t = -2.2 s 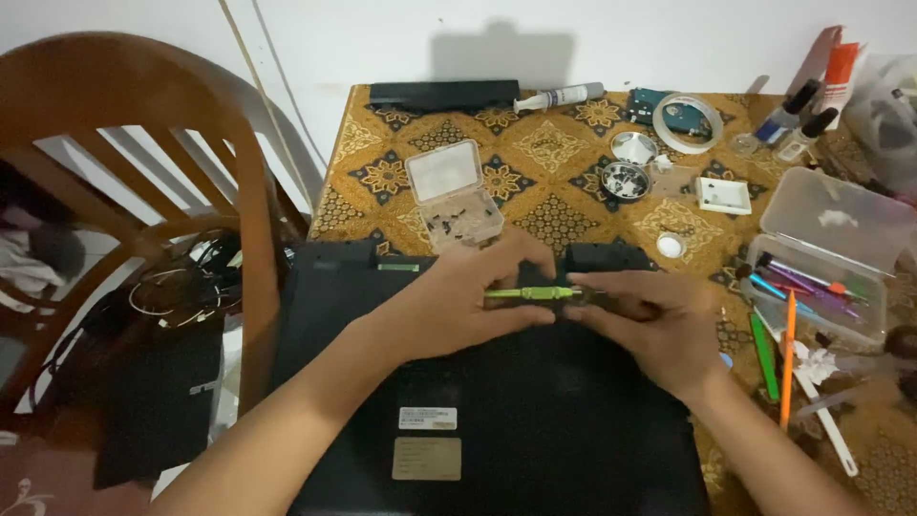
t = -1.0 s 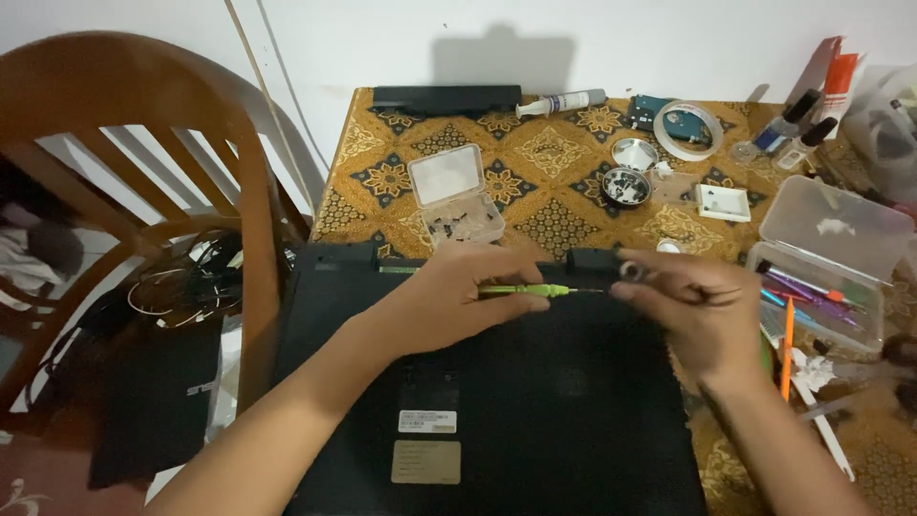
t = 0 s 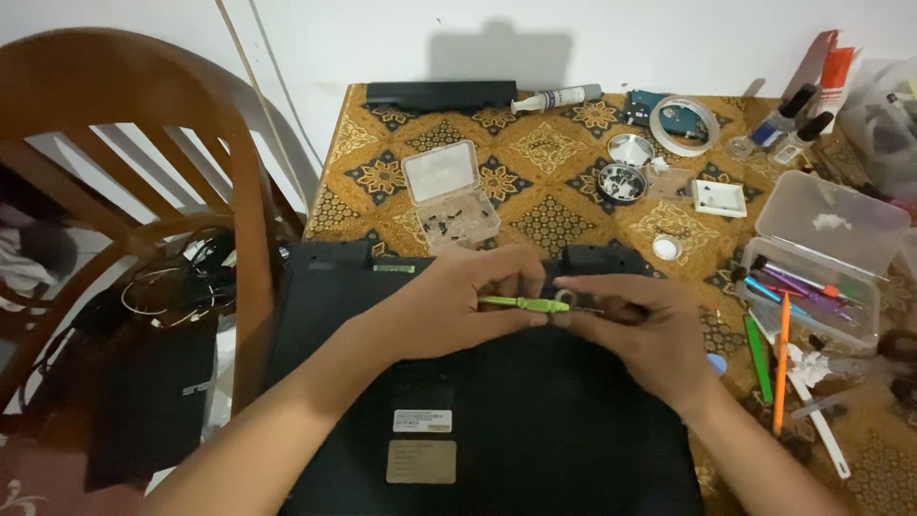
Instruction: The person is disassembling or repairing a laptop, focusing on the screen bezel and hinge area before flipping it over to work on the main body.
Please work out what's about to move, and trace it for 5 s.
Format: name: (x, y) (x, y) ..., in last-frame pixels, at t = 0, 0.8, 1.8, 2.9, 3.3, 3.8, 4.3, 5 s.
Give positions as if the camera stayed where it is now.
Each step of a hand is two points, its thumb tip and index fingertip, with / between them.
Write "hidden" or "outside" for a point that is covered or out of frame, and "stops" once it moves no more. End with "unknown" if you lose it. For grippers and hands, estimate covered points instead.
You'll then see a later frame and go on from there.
green precision screwdriver: (533, 304) (538, 285) (548, 283) (542, 278) (545, 277) (549, 272) (556, 277) (526, 262)
small ring magnet: (565, 300) (615, 287) (642, 269) (650, 260) (630, 259) (628, 257) (627, 260) (663, 239)
left hand: (538, 313)/(545, 296) (528, 278)/(515, 316) (541, 287)/(538, 291) (538, 285)/(535, 271) (541, 287)/(543, 275) (539, 278)/(543, 273) (543, 280)/(554, 268) (536, 277)/(539, 249)
right hand: (563, 327)/(564, 290) (605, 306)/(613, 265) (624, 287)/(659, 316) (636, 280)/(645, 253) (624, 279)/(655, 315) (634, 274)/(649, 311) (623, 272)/(638, 251) (654, 256)/(663, 226)

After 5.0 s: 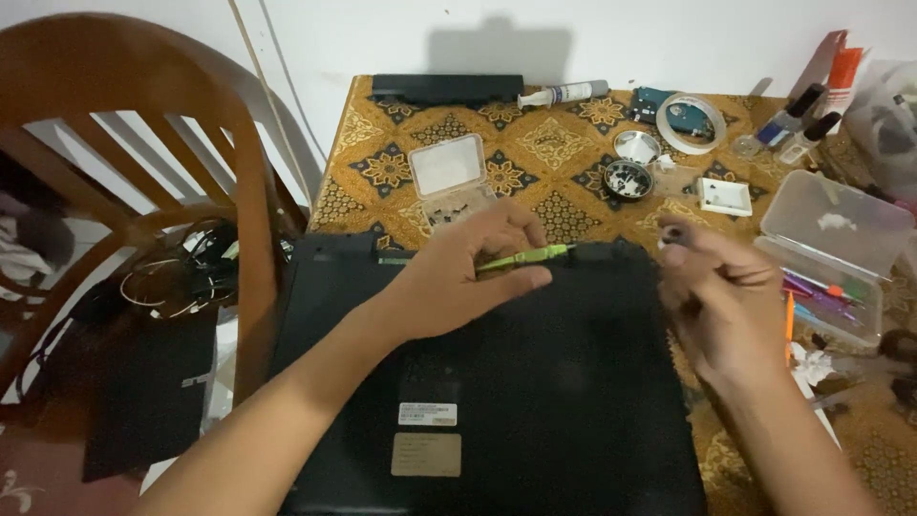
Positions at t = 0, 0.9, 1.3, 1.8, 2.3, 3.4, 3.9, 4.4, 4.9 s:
green precision screwdriver: (533, 255) (555, 271) (559, 284) (548, 266) (556, 280) (549, 280) (552, 288) (554, 293) (539, 286)
small ring magnet: (671, 234) (606, 271) (594, 274) (627, 251) (576, 285) (577, 280) (598, 286) (583, 291) (582, 288)
left hand: (543, 270)/(546, 242) (549, 279)/(538, 272) (552, 263)/(551, 279) (534, 245)/(550, 261) (555, 286)/(560, 275) (558, 289)/(563, 272) (556, 298)/(563, 284) (556, 301)/(571, 276) (547, 296)/(550, 286)
right hand: (661, 251)/(671, 221) (606, 286)/(600, 258) (589, 298)/(602, 261) (639, 254)/(639, 235) (581, 304)/(610, 251) (586, 292)/(579, 264) (613, 296)/(602, 275) (605, 277)/(579, 272) (615, 273)/(584, 276)

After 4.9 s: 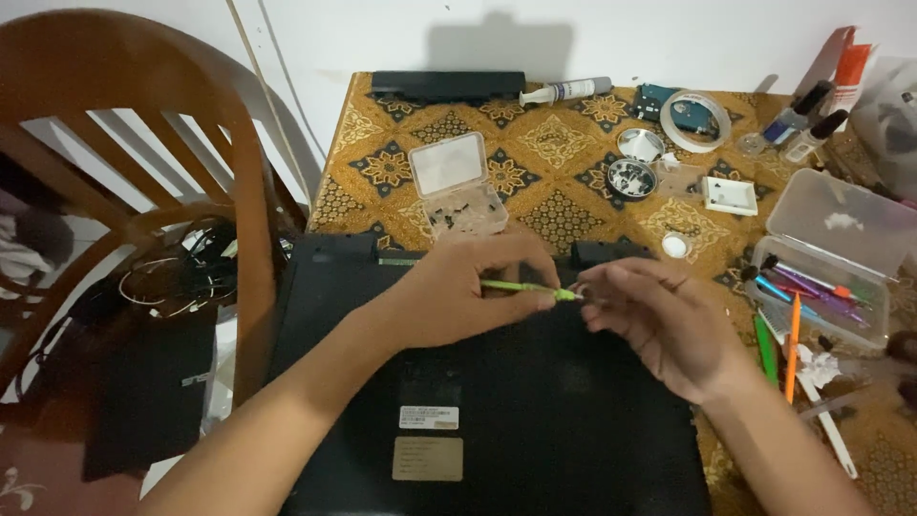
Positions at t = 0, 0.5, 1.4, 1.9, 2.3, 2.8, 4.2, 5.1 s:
small ring magnet: (585, 291) (591, 288) (606, 302) (588, 309) (583, 300) (612, 287) (575, 307) (612, 286)
left hand: (550, 301)/(553, 290) (546, 309)/(548, 294) (546, 309)/(548, 298) (546, 305)/(566, 274) (549, 314)/(565, 272) (548, 298)/(547, 287) (555, 314)/(549, 296) (550, 303)/(541, 290)
right hand: (618, 276)/(586, 279) (620, 285)/(595, 275) (622, 291)/(601, 288) (609, 298)/(585, 294) (608, 283)/(580, 283) (642, 268)/(617, 271) (598, 288)/(567, 290) (647, 258)/(613, 276)

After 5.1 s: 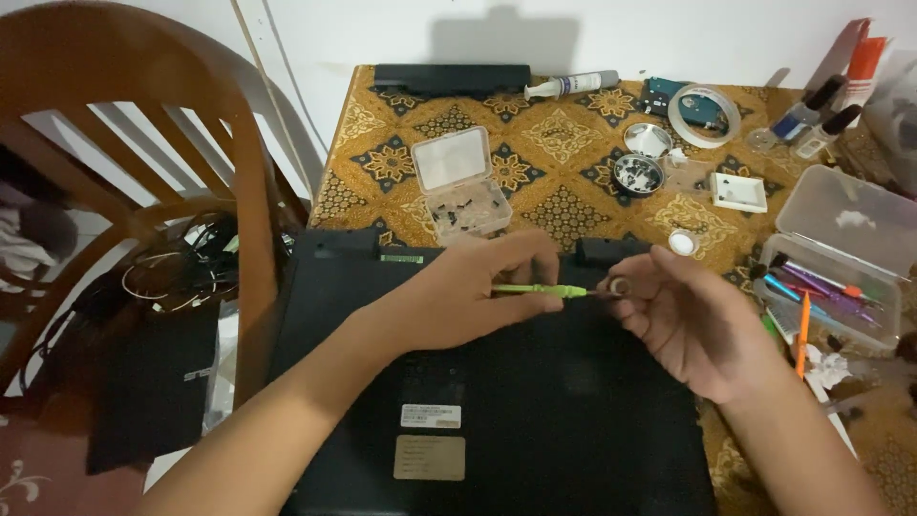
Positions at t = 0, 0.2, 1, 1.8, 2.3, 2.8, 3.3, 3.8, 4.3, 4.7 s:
small ring magnet: (620, 285) (611, 286) (588, 295) (624, 281) (622, 282) (613, 284) (592, 290) (599, 283) (590, 287) (606, 279)
left hand: (558, 302)/(549, 289) (561, 294)/(554, 285) (559, 307)/(570, 271) (556, 291)/(561, 276) (556, 281)/(560, 276) (560, 288)/(561, 278) (561, 293)/(560, 278) (562, 288)/(559, 284) (564, 301)/(559, 282) (574, 305)/(562, 268)
right hand: (657, 257)/(622, 275) (656, 263)/(615, 273) (638, 263)/(583, 283) (677, 241)/(624, 269) (677, 245)/(626, 272) (671, 249)/(620, 271) (647, 257)/(604, 278) (651, 252)/(603, 269) (638, 253)/(596, 276) (650, 250)/(616, 270)

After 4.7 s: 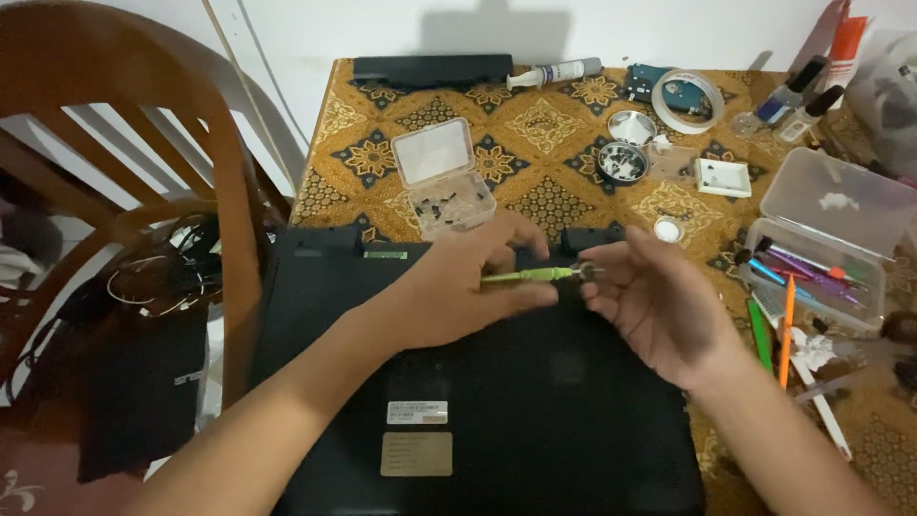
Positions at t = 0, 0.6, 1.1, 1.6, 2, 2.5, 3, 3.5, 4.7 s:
small ring magnet: (587, 269) (581, 271) (595, 263) (607, 257) (609, 259) (596, 261) (592, 266) (558, 293) (586, 272)
left hand: (552, 296)/(542, 260) (545, 278)/(540, 270) (545, 294)/(534, 266) (538, 269)/(533, 266) (534, 270)/(537, 267) (528, 276)/(537, 255) (530, 275)/(523, 267) (542, 285)/(537, 292) (545, 279)/(529, 295)
right hand: (629, 238)/(597, 260) (631, 239)/(590, 261) (647, 226)/(606, 250) (662, 221)/(627, 246) (667, 224)/(662, 264) (640, 243)/(598, 245) (603, 279)/(592, 249) (567, 308)/(559, 275) (584, 295)/(586, 267)

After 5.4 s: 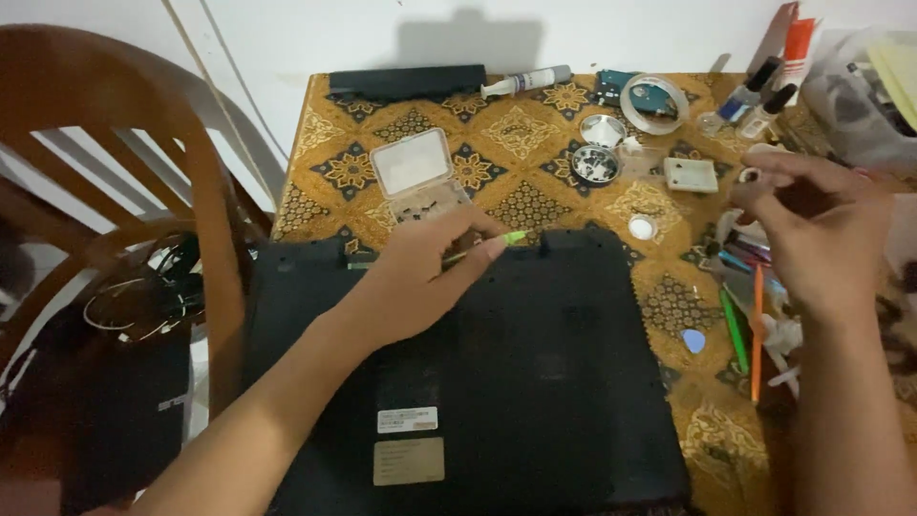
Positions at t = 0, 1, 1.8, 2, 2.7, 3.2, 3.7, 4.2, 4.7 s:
green precision screwdriver: (499, 242) (499, 249) (453, 174) (449, 168) (477, 172) (452, 229) (454, 223) (452, 210) (460, 209)
small ring magnet: (749, 178) (814, 207) (781, 222) (770, 226) stops
left hand: (497, 248)/(502, 248) (499, 258)/(503, 251) (446, 189)/(456, 189) (445, 186)/(451, 191) (347, 144)/(351, 155) (366, 172)/(366, 170) (371, 177)/(369, 173) (397, 212)/(406, 187) (406, 206)/(411, 198)
right hand: (745, 179)/(743, 169) (812, 207)/(810, 203) (719, 201)/(700, 183) (513, 269)/(494, 228) (480, 185)/(466, 173) (452, 237)/(430, 224) (449, 230)/(431, 218) (462, 216)/(442, 208) (471, 212)/(450, 203)

